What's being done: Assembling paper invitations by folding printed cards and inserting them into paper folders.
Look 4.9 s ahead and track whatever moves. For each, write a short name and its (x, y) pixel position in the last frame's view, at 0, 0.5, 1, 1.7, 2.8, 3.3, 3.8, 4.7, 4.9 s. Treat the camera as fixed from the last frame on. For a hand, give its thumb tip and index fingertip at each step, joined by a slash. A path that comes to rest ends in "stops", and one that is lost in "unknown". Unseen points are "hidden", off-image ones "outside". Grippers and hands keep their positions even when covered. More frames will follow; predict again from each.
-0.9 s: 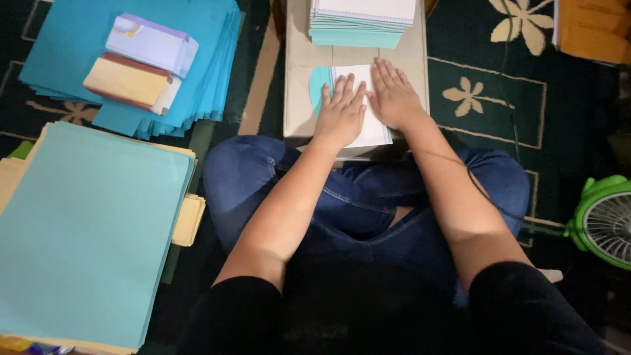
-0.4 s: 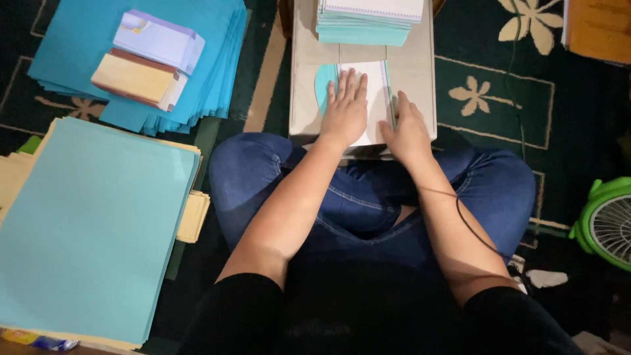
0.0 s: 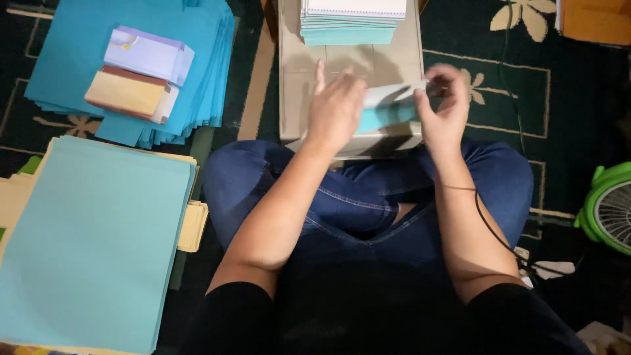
white and turquoise printed invitation card: (383, 108) (356, 96) (355, 97) (354, 95) hidden hidden hidden hidden hidden
stack of folded turquoise and white invitations: (352, 19) (352, 19) (352, 19) (352, 19) (352, 19) (352, 16) (346, 22) (377, 65) (377, 65)
left hand: (362, 93)/(358, 92) (350, 101)/(347, 64) (369, 111)/(367, 86) (363, 108)/(362, 84) (332, 6)/(332, 1) (318, 4)/outside (318, 6)/outside (356, 91)/(327, 40) (352, 98)/(326, 42)
right hand: (416, 90)/(429, 77) (386, 114)/(387, 92) (372, 93)/(366, 70) (371, 94)/(366, 69) unknown

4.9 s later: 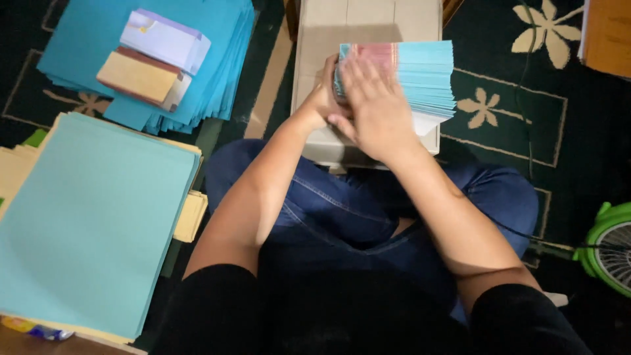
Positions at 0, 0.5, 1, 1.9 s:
right hand: (326, 115)/(340, 63) (411, 105)/(438, 62) (416, 119)/(452, 66) (380, 108)/(387, 58)

